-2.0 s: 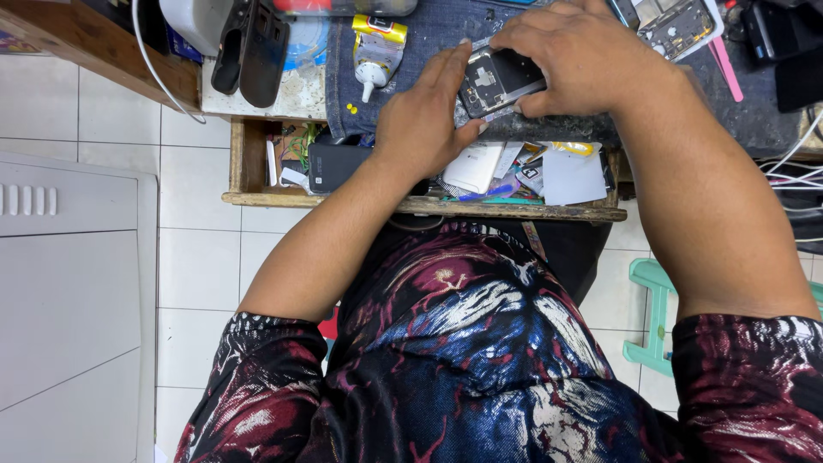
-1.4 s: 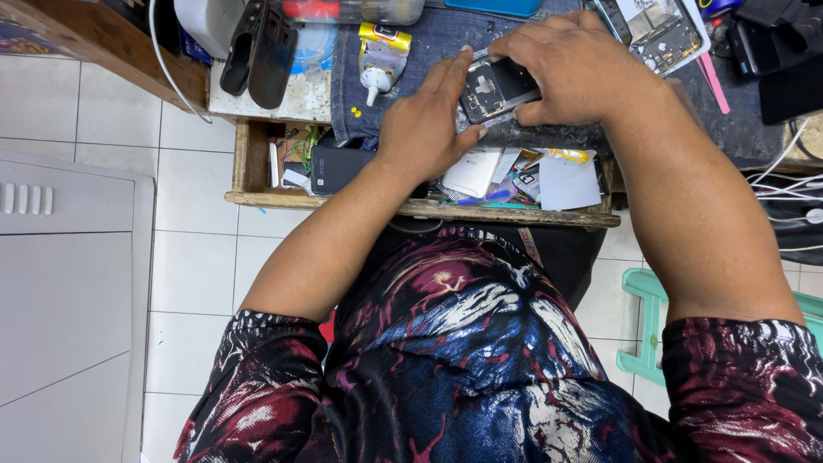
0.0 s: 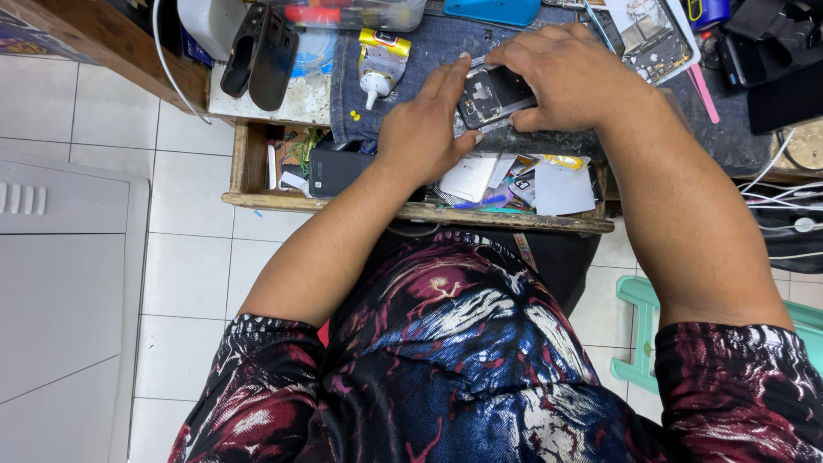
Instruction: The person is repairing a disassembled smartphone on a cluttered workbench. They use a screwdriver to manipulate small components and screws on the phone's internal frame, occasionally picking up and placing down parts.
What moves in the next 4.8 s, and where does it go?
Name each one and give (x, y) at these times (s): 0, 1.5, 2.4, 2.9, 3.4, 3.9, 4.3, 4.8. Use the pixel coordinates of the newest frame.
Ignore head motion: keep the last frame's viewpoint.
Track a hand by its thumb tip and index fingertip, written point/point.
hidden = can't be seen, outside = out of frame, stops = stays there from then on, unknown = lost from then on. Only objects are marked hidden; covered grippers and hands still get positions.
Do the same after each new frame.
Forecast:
black smartphone frame: (503, 90) (500, 92) (501, 95) (503, 90) (497, 27) (497, 62) (532, 91) (532, 91)
left hand: (479, 138)/(465, 47) (479, 138)/(465, 45) (478, 137)/(464, 47) (462, 153)/(449, 77) (461, 16)/(450, 12) (465, 63)/(461, 48) (460, 147)/(452, 121) (468, 143)/(474, 44)
right hand: (506, 124)/(474, 48) (503, 125)/(471, 48) (505, 126)/(473, 51) (508, 125)/(491, 71) (485, 35)/(469, 22) (498, 61)/(500, 43) (516, 141)/(522, 115) (636, 130)/(651, 124)

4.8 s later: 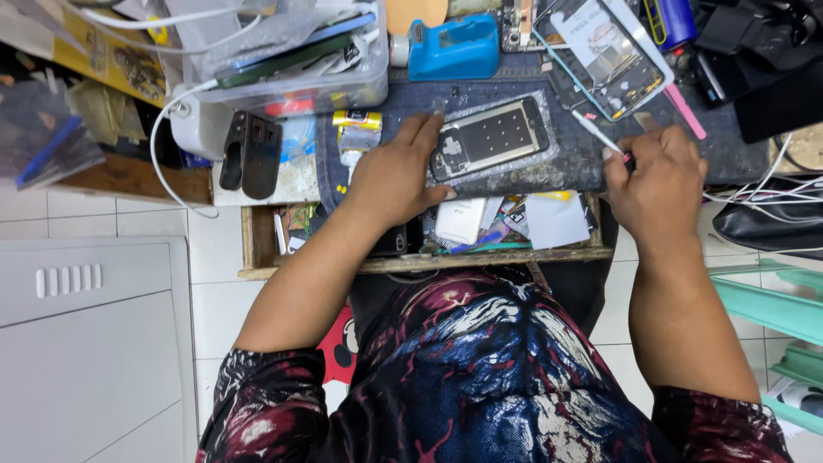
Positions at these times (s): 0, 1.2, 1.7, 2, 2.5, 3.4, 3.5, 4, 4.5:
silver screwdriver with red cap: (599, 135) hidden hidden hidden (538, 59) (543, 58) (548, 57) (535, 62) (536, 60)
left hand: (447, 196)/(436, 109) (480, 169)/(483, 90) (465, 179)/(460, 100) (459, 193)/(445, 120) (461, 186)/(453, 115) stops
right hand: (612, 156)/(625, 150) (595, 108)/(660, 48) (627, 94)/(725, 33) (601, 47)/(679, 4) (505, 42)/outside (512, 38)/(553, 3) (511, 37)/(555, 4) (504, 44)/(542, 10) (506, 39)/(546, 5)

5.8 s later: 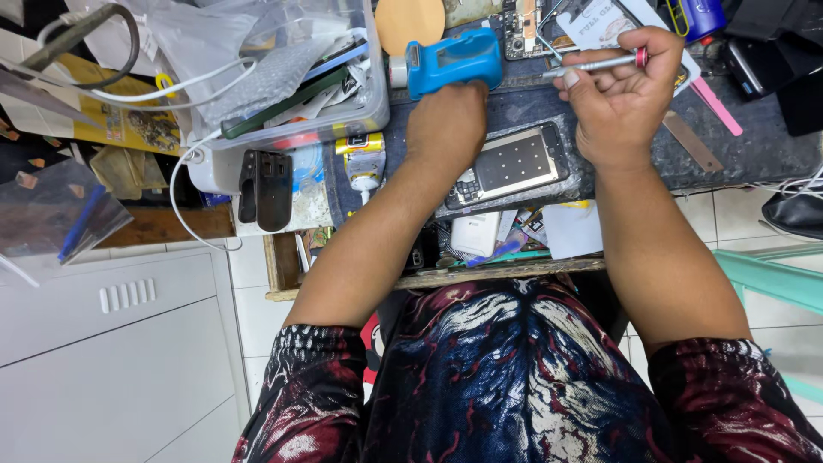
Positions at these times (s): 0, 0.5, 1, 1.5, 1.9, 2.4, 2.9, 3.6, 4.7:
silver screwdriver with red cap: (589, 67) (585, 72) (546, 103) (526, 116) (515, 121) (483, 127) (477, 124) hidden (520, 102)
left hand: (478, 98)/(480, 101) (473, 98)/(467, 93) (454, 114)/(462, 129) (453, 122)/(457, 135) (452, 125)/(455, 136) (447, 159)/(461, 145) (446, 160)/(463, 144) (450, 193)/(439, 143) (439, 144)/(440, 120)
right hand: (561, 35)/(628, 2) (557, 46)/(620, 10) (523, 107)/(581, 72) (505, 127)/(556, 95) (494, 129)/(541, 96) (482, 138)/(491, 102) (476, 138)/(473, 105) (447, 129)/(435, 106) (520, 111)/(512, 64)

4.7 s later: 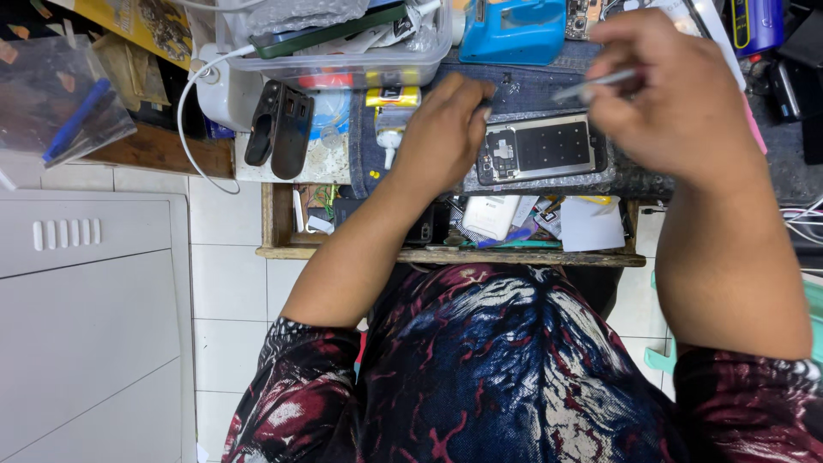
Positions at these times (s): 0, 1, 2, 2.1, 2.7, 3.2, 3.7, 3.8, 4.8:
silver screwdriver with red cap: (595, 84) (645, 83) (579, 115) (570, 108) (501, 104) (502, 110) hidden hidden (562, 89)
left hand: (485, 116)/(492, 90) (515, 96)/(508, 102) (503, 111)/(500, 115) (498, 117)/(496, 117) (458, 138)/(478, 122) (459, 146)/(477, 120) (460, 152)/(477, 102) (459, 151)/(475, 106) (471, 154)/(475, 97)
right hand: (591, 93)/(601, 40) (629, 86)/(677, 45) (566, 119)/(609, 90) (561, 108)/(596, 81) (500, 116)/(492, 82) (497, 118)/(485, 99) (481, 110)/(474, 80) (488, 116)/(462, 77) (537, 93)/(578, 33)

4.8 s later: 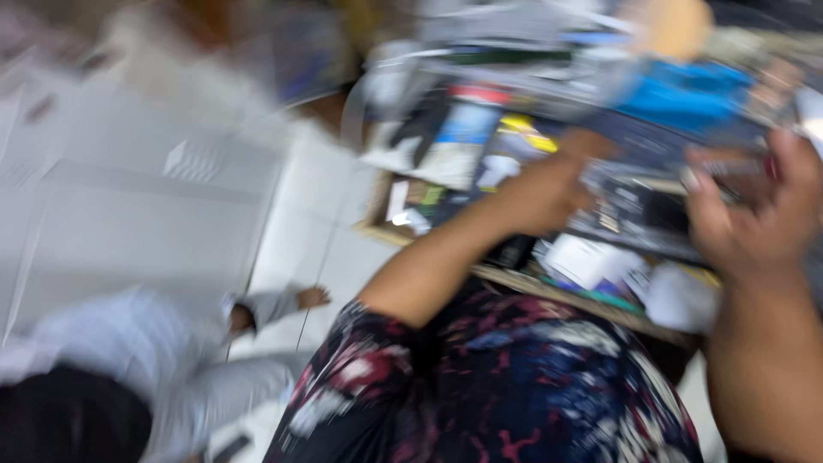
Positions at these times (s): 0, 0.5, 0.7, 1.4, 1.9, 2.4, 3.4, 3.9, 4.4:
silver screwdriver with red cap: (727, 167) outside outside (810, 195) (780, 169) (766, 167) (770, 186) (734, 189) (725, 188)
left hand: (589, 203)/(613, 150) (638, 152)/(636, 151) (638, 151)/(638, 150) (661, 140)/(654, 134) (653, 142)/(647, 158) (646, 146)/(641, 160) (616, 142)/(609, 156) (627, 161)/(626, 181) (624, 156)/(624, 176)
right hand: (691, 164)/(772, 117) (805, 189)/outside (810, 196)/outside (778, 184)/outside (735, 169)/outside (721, 169)/outside (746, 177)/outside (701, 193)/(822, 171) (696, 193)/(812, 168)

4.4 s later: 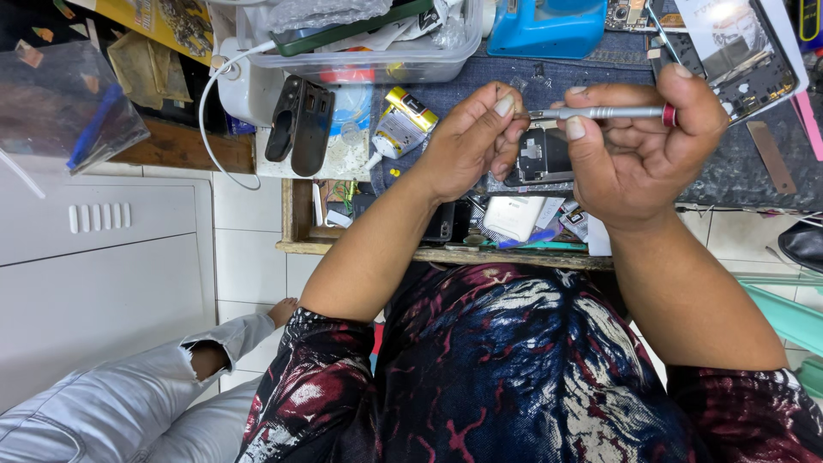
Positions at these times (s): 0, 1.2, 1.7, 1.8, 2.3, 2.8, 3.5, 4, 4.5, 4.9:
silver screwdriver with red cap: (601, 113) (599, 118) (583, 127) (573, 129) (583, 111) (560, 134) (548, 145) (557, 137) (567, 128) (563, 124)
left hand: (507, 100)/(514, 120) (496, 100)/(509, 101) (493, 103)/(506, 102) (495, 102)/(507, 99) (513, 153)/(532, 140) (511, 162)/(538, 147) (503, 79)/(503, 72) (516, 78)/(513, 62) (515, 97)/(501, 94) (489, 129)/(489, 128)
right hand: (579, 123)/(670, 74) (575, 122)/(660, 97) (564, 132)/(631, 123) (558, 134)/(626, 125) (568, 123)/(601, 76) (551, 147)/(555, 109) (557, 130)/(554, 90) (549, 132)/(543, 92) (551, 141)/(550, 103) (538, 143)/(558, 86)

